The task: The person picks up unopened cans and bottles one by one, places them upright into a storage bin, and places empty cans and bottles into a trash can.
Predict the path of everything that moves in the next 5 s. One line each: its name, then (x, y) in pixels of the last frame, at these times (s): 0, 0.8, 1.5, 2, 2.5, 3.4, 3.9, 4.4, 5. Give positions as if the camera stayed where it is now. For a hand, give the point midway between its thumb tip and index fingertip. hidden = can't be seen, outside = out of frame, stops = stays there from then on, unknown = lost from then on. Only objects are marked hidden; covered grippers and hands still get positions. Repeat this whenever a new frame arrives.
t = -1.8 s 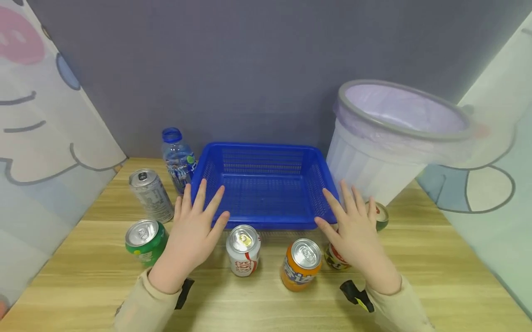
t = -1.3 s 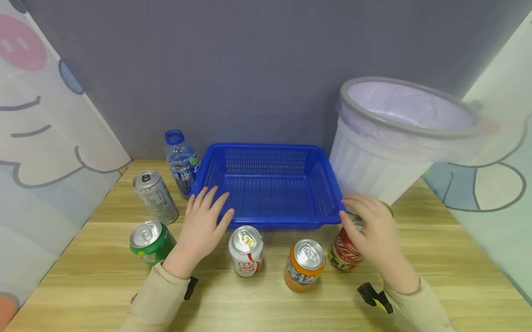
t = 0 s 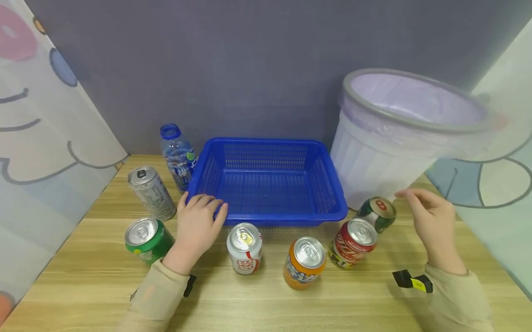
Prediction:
dark green and silver can with gold lid: (375, 215) (375, 215) (372, 214) (372, 214) (372, 213) (373, 213) (372, 213) (375, 211) (382, 205)
right hand: (407, 194) (392, 202) (380, 215) (375, 218) (374, 217) (374, 216) (374, 216) (377, 211) (383, 201)

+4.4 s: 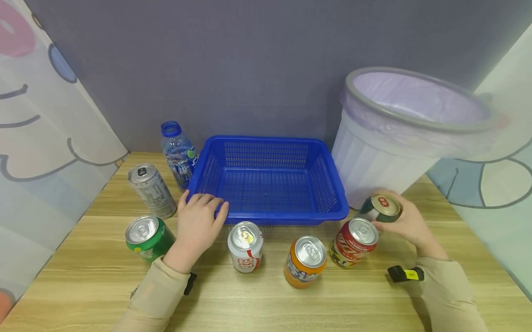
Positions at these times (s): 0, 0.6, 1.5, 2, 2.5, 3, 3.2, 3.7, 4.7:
dark green and silver can with gold lid: (378, 211) (383, 204) (384, 188) (370, 181) (352, 168) (341, 156) (332, 150) (310, 143) (303, 154)
right hand: (379, 211) (385, 201) (383, 184) (369, 174) (349, 161) (336, 148) (328, 137) (310, 125) (303, 140)

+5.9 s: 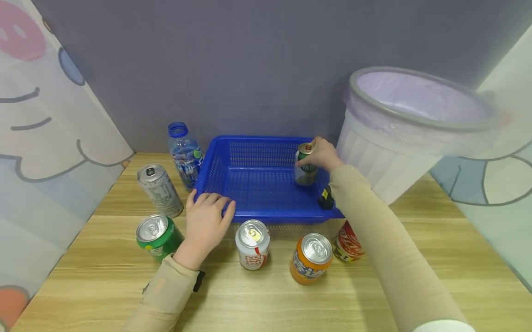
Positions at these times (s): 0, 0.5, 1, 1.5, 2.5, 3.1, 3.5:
right hand: (305, 156) (306, 158) (305, 156) (306, 152) (305, 154) (310, 144) (313, 146)

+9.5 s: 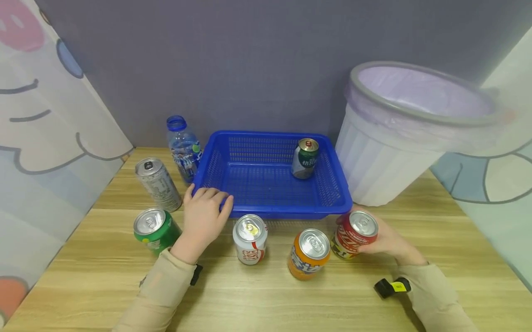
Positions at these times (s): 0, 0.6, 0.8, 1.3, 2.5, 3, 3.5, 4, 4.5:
red Coca-Cola can: (354, 234) (355, 235) (356, 234) (365, 231) (374, 226) (370, 224) (365, 223) (357, 219) (354, 213)
right hand: (351, 231) (352, 233) (353, 232) (364, 234) (372, 227) (369, 220) (364, 216) (357, 212) (353, 204)

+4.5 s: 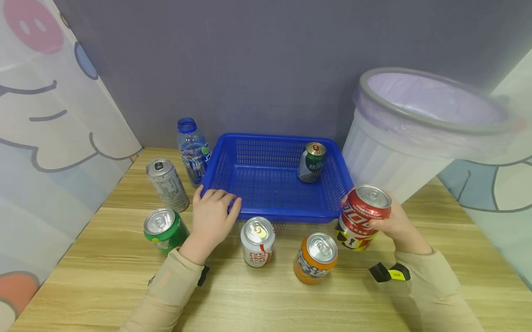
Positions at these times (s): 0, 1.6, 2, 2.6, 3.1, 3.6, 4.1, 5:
red Coca-Cola can: (362, 218) hidden hidden (330, 186) (321, 188) (318, 189) stops

